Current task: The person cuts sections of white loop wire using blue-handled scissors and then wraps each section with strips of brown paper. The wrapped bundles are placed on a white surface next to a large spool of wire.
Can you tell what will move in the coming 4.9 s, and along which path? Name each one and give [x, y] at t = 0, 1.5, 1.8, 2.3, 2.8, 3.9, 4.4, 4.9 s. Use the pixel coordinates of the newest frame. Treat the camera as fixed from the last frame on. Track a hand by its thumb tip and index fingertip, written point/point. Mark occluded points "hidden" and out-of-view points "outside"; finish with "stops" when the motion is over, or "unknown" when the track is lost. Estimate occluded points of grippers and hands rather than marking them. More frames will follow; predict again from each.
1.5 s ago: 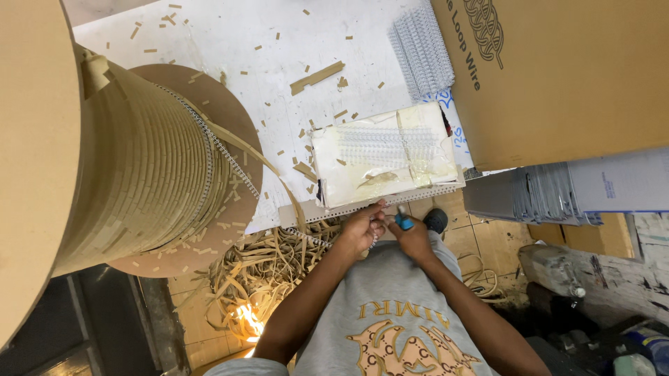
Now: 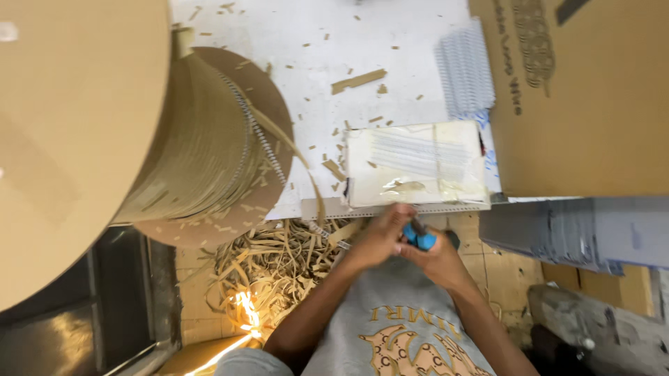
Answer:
blue-handled scissors: [418, 234] [431, 243] [436, 253] [448, 240] [461, 231] hidden hidden hidden
small bunch of white loop wire sections: [418, 155] [418, 155] [418, 155] [418, 155] [431, 173] hidden hidden hidden
long white loop wire strand: [337, 240] hidden [408, 248] [411, 249] [400, 229] [267, 163] stops
left hand: [398, 209]/[410, 216] outside/[95, 313] [405, 264]/[405, 279] [422, 210]/[428, 180] [411, 187]/[410, 176] [465, 66]/[458, 67] [481, 72]/[455, 80] [471, 84]/[452, 84]
right hand: [400, 248]/[404, 236] [413, 257]/[407, 257] [418, 264]/[407, 247] [428, 241]/[428, 239] [445, 238]/[444, 238] [494, 167]/[494, 146] [486, 89]/[487, 72] [488, 113]/[489, 99]

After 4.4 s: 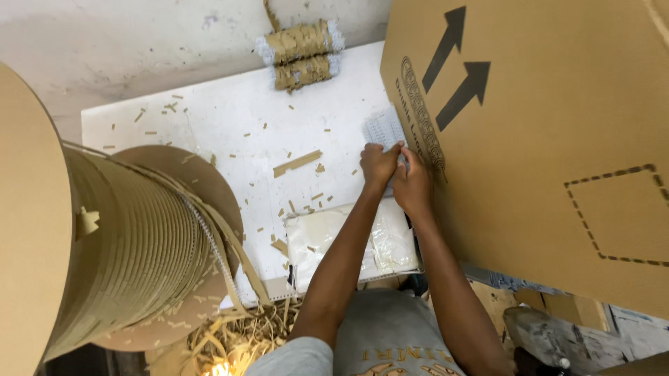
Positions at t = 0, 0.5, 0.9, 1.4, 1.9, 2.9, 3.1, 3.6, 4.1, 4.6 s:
bundle of white loop wire sections: [385, 134] [390, 142] [392, 145] [388, 140] [377, 140] [375, 156] [376, 161] [381, 160] [349, 127] [325, 166]
left hand: [401, 147]/[383, 152] [397, 155]/[383, 153] [382, 147]/[373, 148] [387, 146]/[378, 142] [350, 149]/[353, 141] [381, 132]/[366, 147] [388, 133]/[371, 147] [388, 140]/[365, 152] [359, 130]/[359, 123] [330, 179]/[347, 165]
right hand: [404, 167]/[404, 150] [411, 184]/[411, 171] [405, 184]/[408, 171] [399, 169]/[404, 156] [376, 151]/[395, 144] [367, 147]/[387, 148] [368, 149]/[388, 147] [368, 145]/[394, 150] [341, 166]/[362, 119] [328, 220]/[329, 178]

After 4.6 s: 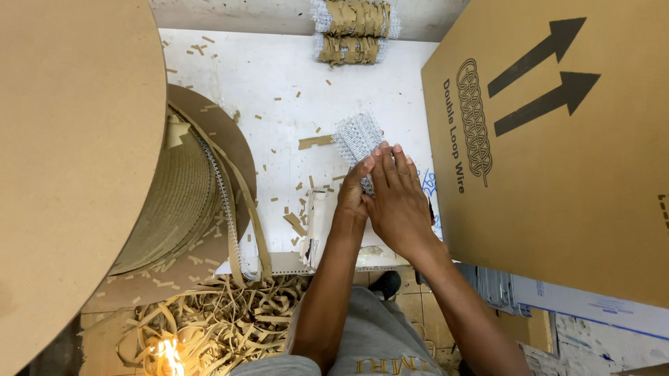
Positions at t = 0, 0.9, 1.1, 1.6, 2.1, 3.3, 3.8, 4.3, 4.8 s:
bundle of white loop wire sections: [362, 151] [376, 237] [372, 240] [370, 268] [325, 299] outside outside outside outside
long brown paper strip: [254, 214] [254, 214] [254, 214] [254, 214] [254, 214] [362, 282] [374, 309] outside [309, 301]
left hand: [377, 163]/[391, 154] [383, 243]/[378, 217] [388, 253]/[385, 229] [372, 263]/[380, 250] [322, 334]/[335, 300] outside/[328, 365] outside/[374, 359] outside/[317, 364] outside/[301, 355]
right hand: [367, 203]/[377, 162] [378, 281]/[399, 226] [363, 293]/[397, 244] [352, 305]/[396, 244] [312, 335]/[338, 276] outside/[457, 336] outside outside [343, 333]/[340, 339]

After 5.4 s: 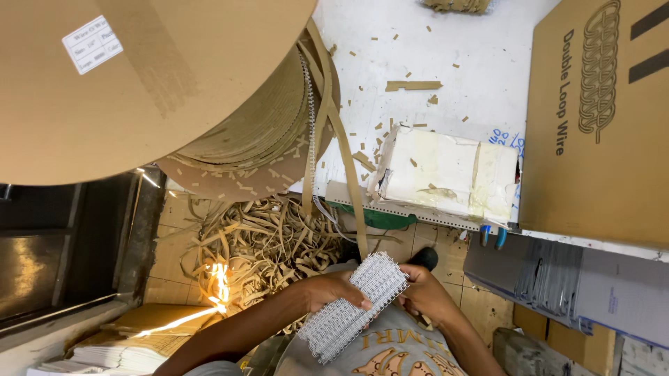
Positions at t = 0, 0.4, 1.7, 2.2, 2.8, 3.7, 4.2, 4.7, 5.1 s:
bundle of white loop wire sections: [353, 306] [356, 302] [351, 308] [354, 306] [349, 299] [342, 305] [370, 322] [332, 291] [361, 241]
long brown paper strip: [358, 209] [356, 198] [374, 215] [364, 228] [396, 249] [371, 235] [377, 297] [376, 241] [393, 250]
left hand: [371, 312]/[364, 280] [373, 309]/[361, 275] [371, 325]/[377, 289] [377, 328]/[387, 290] [372, 313]/[372, 281] [362, 319]/[370, 290] [383, 348]/[386, 337] [357, 296]/[343, 270] [381, 242]/[371, 220]
right hand: [394, 294]/[382, 286] [395, 304]/[387, 304] [397, 289]/[388, 281] [373, 263]/[374, 269] [396, 338]/[417, 341] [379, 309]/[397, 320] [361, 285]/[368, 286] [371, 286]/[375, 308] [394, 277]/[390, 301]

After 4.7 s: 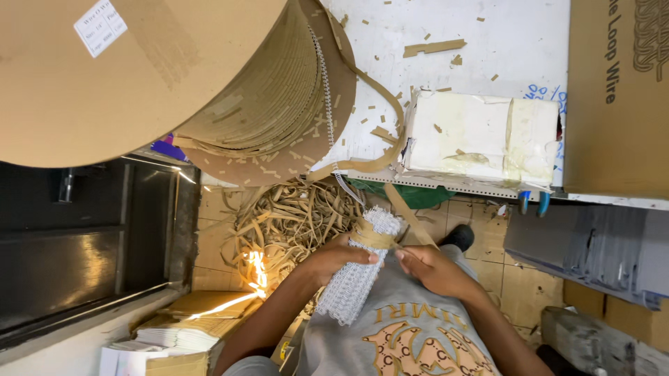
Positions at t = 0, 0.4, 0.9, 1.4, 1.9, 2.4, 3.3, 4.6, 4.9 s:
bundle of white loop wire sections: [360, 264] [386, 212] [397, 197] [374, 191] [378, 215] [332, 231] [363, 213] [311, 215] [386, 222]
long brown paper strip: [402, 214] [419, 219] [379, 175] [400, 202] [380, 221] [342, 237] [456, 249] [483, 239] [392, 244]
left hand: [384, 267]/[370, 245] [406, 211]/[395, 191] [375, 171]/[404, 168] [375, 196]/[370, 176] [359, 196]/[382, 196] [318, 223]/[337, 217] [348, 196]/[374, 193] [305, 211]/[315, 197] [391, 215]/[401, 199]
right hand: [400, 259]/[404, 281] [422, 246]/[419, 271] [413, 243]/[406, 245] [414, 232]/[405, 247] [410, 235]/[402, 247] [365, 188]/[362, 176] [541, 327]/[527, 294] [649, 261]/[641, 260] [419, 226]/[416, 185]

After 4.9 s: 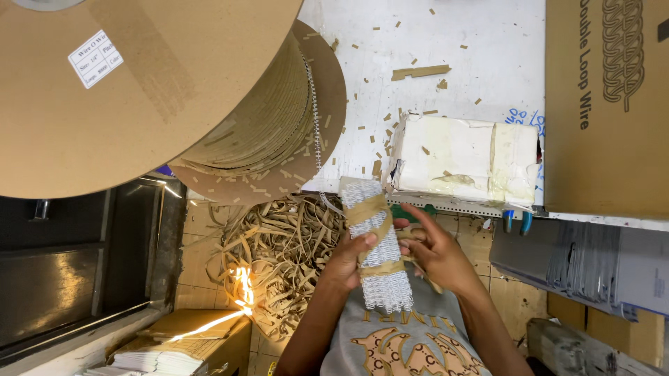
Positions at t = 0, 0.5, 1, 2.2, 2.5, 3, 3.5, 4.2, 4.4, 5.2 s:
bundle of white loop wire sections: [375, 245] [383, 251] [386, 254] [383, 216] [384, 219] [388, 227] [400, 240] [382, 194] [372, 183] [370, 209]
long brown paper strip: [382, 267] [388, 244] [389, 243] [394, 228] [404, 239] [399, 243] [398, 248] [389, 199] [387, 217] [388, 234]
left hand: [381, 239]/[389, 222] [393, 265]/[387, 232] [399, 264]/[391, 235] [375, 197]/[374, 208] [392, 222]/[370, 210] [389, 224]/[366, 214] [401, 260]/[377, 220] [380, 204]/[375, 194] [386, 207]/[341, 185] [377, 233]/[366, 201]
right hand: [408, 249]/[404, 208] [418, 261]/[401, 223] [415, 271]/[395, 224] [434, 232]/[424, 236] [432, 239]/[426, 234] [411, 247]/[400, 236] [398, 270]/[389, 240] [385, 240]/[374, 248] [390, 262]/[385, 271] [419, 273]/[409, 283]

